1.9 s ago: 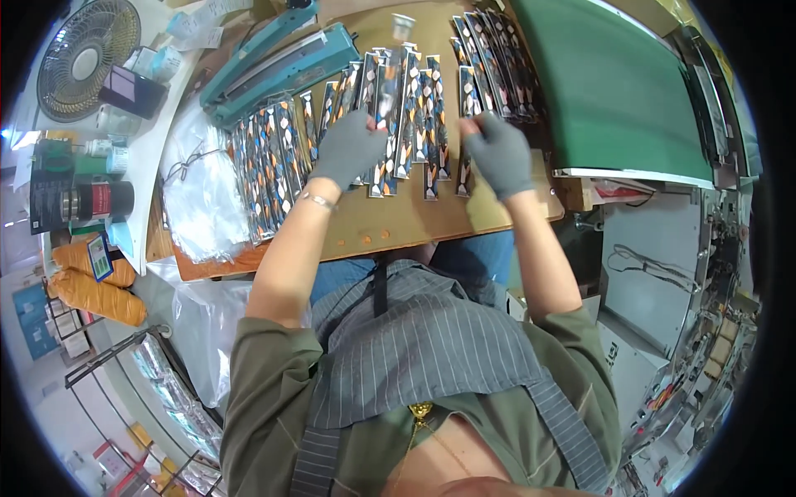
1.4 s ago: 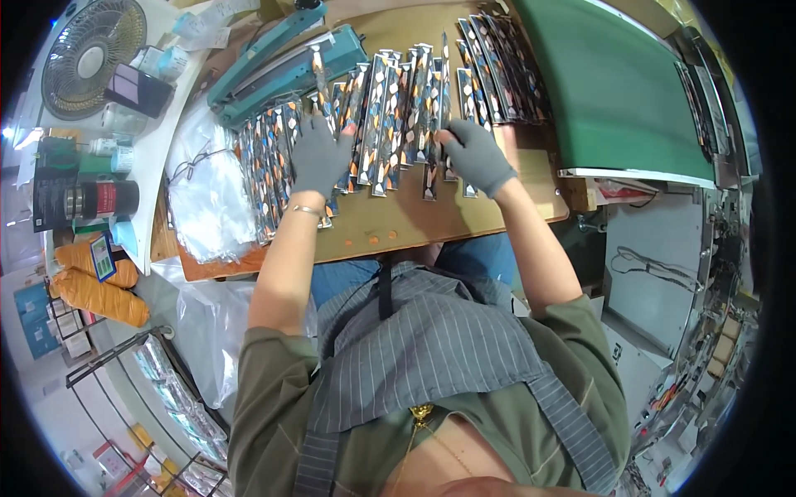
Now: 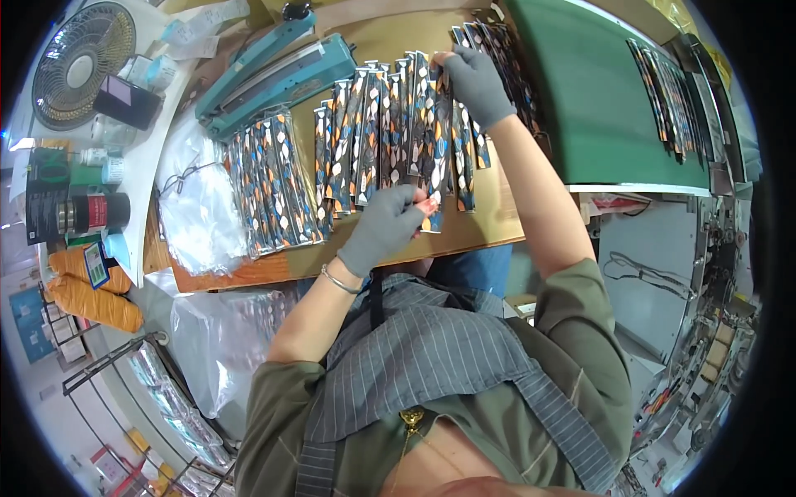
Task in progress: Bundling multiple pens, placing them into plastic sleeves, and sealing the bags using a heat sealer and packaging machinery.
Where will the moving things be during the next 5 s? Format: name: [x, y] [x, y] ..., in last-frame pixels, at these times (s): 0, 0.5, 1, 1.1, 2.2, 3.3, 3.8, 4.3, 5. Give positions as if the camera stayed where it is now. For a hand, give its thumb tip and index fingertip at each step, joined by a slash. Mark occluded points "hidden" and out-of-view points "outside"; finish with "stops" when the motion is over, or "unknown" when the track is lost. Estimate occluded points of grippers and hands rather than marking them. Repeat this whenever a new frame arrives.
bundle of patterned packets: [392, 130] [409, 131] [371, 108] [369, 120] [339, 299] [379, 296] [409, 309] [393, 289] [300, 225]
clear plastic bag: hidden hidden hidden hidden hidden [271, 223] [341, 191] [395, 261] [306, 199]
left hand: [430, 200]/[428, 210] [378, 114]/[359, 113] [390, 194]/[360, 105] [378, 204]/[329, 97] [174, 244]/[176, 246] [296, 221]/[313, 224] [389, 261]/[374, 258] [357, 249]/[344, 242] [254, 139]/[284, 114]
right hand: [440, 54]/[436, 63] [428, 84]/[468, 74] [373, 177]/[385, 71] [372, 203]/[372, 77] [322, 206]/[325, 203] [341, 220]/[328, 212] [381, 211]/[353, 175] [423, 240]/[434, 229] [371, 128]/[382, 86]

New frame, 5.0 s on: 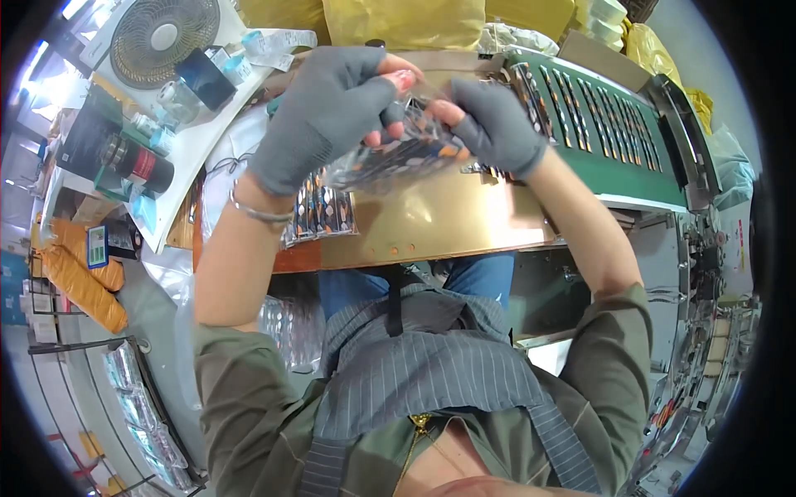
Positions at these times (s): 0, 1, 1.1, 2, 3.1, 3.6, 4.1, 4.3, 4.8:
bundle of patterned packets: [398, 152] [357, 154] [357, 157] [298, 170] stops
clear plastic bag: [398, 144] [356, 151] [356, 154] [298, 170] stops
bundle of patterned packets: [520, 106] [520, 106] [520, 106] [520, 106] [424, 137] [397, 270] [380, 285] [415, 272] [438, 273]
clear plastic bag: hidden hidden hidden hidden hidden hidden [272, 213] [337, 202] [421, 210]
left hand: [398, 84]/[404, 85] [337, 119]/[336, 125] [339, 121]/[338, 127] [306, 127]/[290, 115] [429, 184]/[416, 128] [278, 213]/[270, 215] [264, 192]/[262, 188] [306, 182]/[318, 173] [371, 229]/[375, 247]
right hand: [444, 108]/[452, 88] [361, 52]/[372, 51] [375, 63]/[385, 65] [590, 99]/[602, 102] [422, 164]/[426, 97] [383, 201]/[378, 201] [319, 215]/[299, 193] [389, 194]/[377, 192] [427, 204]/[400, 201]

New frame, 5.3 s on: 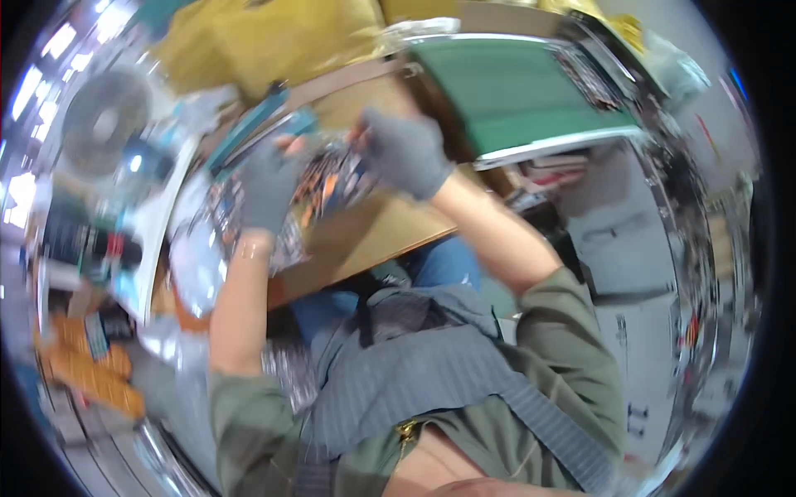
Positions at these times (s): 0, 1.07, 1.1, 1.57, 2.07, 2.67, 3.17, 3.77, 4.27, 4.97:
bundle of patterned packets: [326, 186] [316, 179] [320, 180] [301, 187] [308, 186] [312, 194] [302, 186] [300, 194] stops
clear plastic bag: [326, 184] [311, 174] [315, 176] [297, 183] [306, 182] [312, 192] [301, 186] [300, 194] stops
long patterned wrapper: hidden hidden hidden hidden hidden hidden hidden [273, 133] [278, 155] [241, 175]
long patterned wrapper: hidden hidden hidden hidden hidden hidden hidden [295, 117] [337, 138] [303, 199]
left hand: [303, 145]/[293, 144] [306, 172]/[287, 136] [319, 181]/[310, 149] [264, 144]/[267, 145] [278, 149]/[283, 159] [281, 157]/[281, 160] [316, 172]/[296, 161] [317, 167]/[338, 167] [329, 207]/[349, 223] [291, 216]/[321, 229]
right hand: [357, 147]/[361, 136] [291, 116]/[313, 119] [287, 123]/[308, 120] [273, 132]/[289, 130] [260, 75]/[266, 72] [297, 97]/[303, 98] [385, 103]/[379, 92] [340, 188]/[331, 171] [351, 77]/[352, 93] outside

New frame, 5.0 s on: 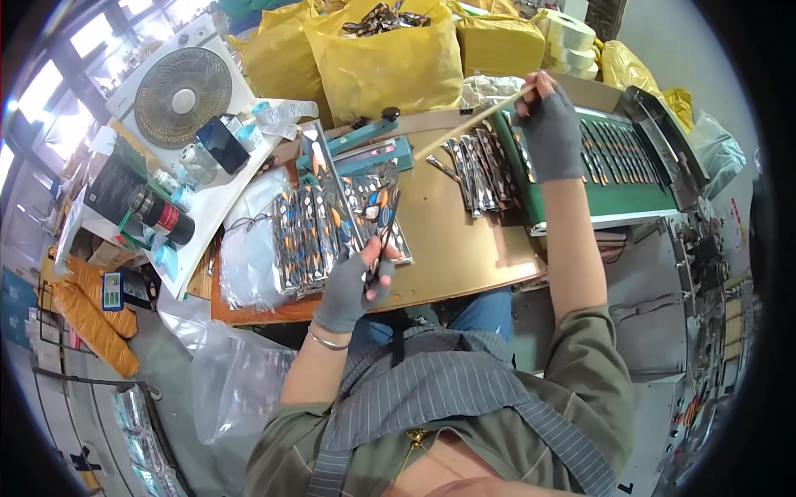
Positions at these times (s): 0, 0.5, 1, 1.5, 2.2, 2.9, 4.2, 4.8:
long patterned wrapper: [333, 193] [443, 216] [509, 245] [411, 239] [432, 82] hidden hidden hidden
long patterned wrapper: [386, 230] [451, 222] [514, 249] [411, 247] [444, 86] hidden hidden hidden
wooden chopsticks: [473, 122] [478, 143] [561, 199] [687, 352] hidden hidden hidden hidden
bundle of patterned packets: [479, 171] [479, 171] [479, 171] [479, 171] [479, 171] [479, 171] [453, 179] [450, 161]
left hand: [371, 242]/[396, 260] [414, 256]/[435, 285] [489, 251]/[490, 267] [417, 208]/[417, 219] [450, 89]/[451, 96] [237, 256]/[238, 254] [328, 255]/[329, 253] [546, 166]/[518, 148]
right hand: [547, 74]/[531, 71] [459, 144]/[456, 169] [595, 184]/[582, 189] [706, 364]/[703, 374] [671, 322]/[679, 319] [528, 140]/[542, 124] [461, 171]/[486, 170] unknown

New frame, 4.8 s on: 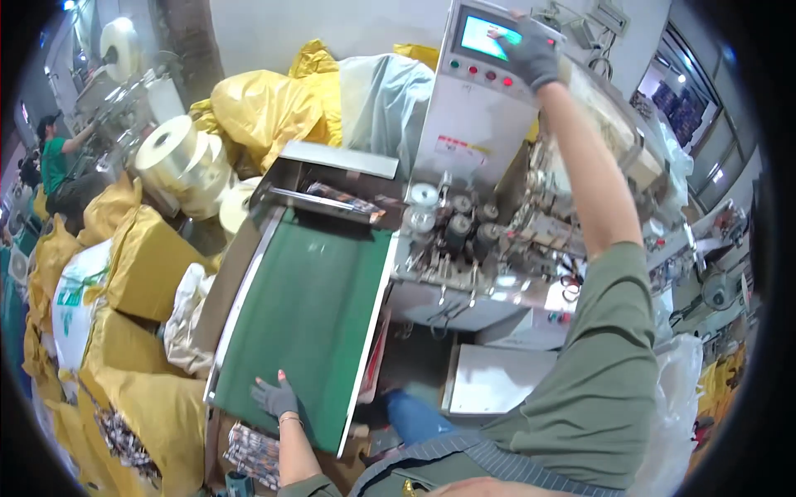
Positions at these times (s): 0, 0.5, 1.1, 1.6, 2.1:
left hand: [281, 373]/[253, 381] [279, 349]/[264, 376] [284, 341]/[269, 372] [282, 352]/[265, 383] [277, 353]/[262, 385]

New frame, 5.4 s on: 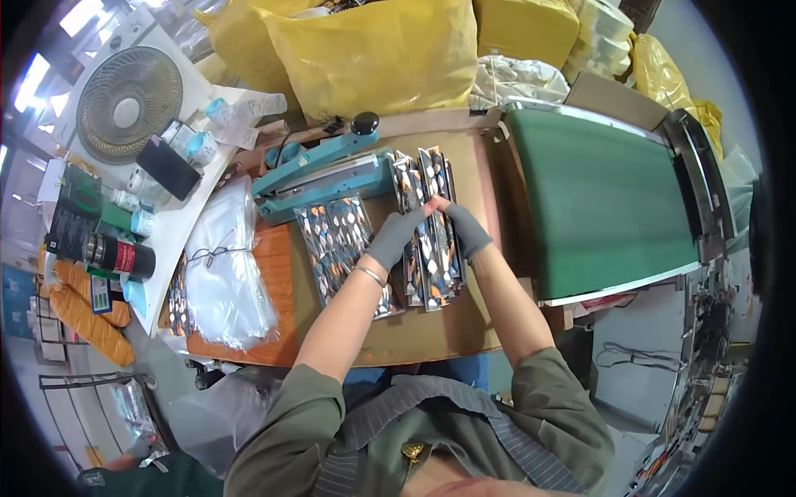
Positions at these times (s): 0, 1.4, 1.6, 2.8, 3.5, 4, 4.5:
bundle of patterned packets: [427, 227] [375, 405] [386, 402] [353, 400] [294, 305] [325, 307] [285, 329]
clear plastic bag: hidden hidden [322, 355] [346, 377] [299, 294] [330, 285] [294, 306]
left hand: [430, 205]/[418, 225] [373, 284]/[388, 270] [327, 369]/[332, 361] [315, 323]/[305, 303] [216, 264]/[212, 256] [259, 267]/[268, 256] [302, 328]/[294, 247]
right hand: [434, 200]/[425, 206] [364, 335]/[346, 318] [382, 333]/[356, 307] [359, 373]/[355, 362] [316, 217]/[334, 221] [382, 225]/[387, 222] [305, 236]/[335, 245]

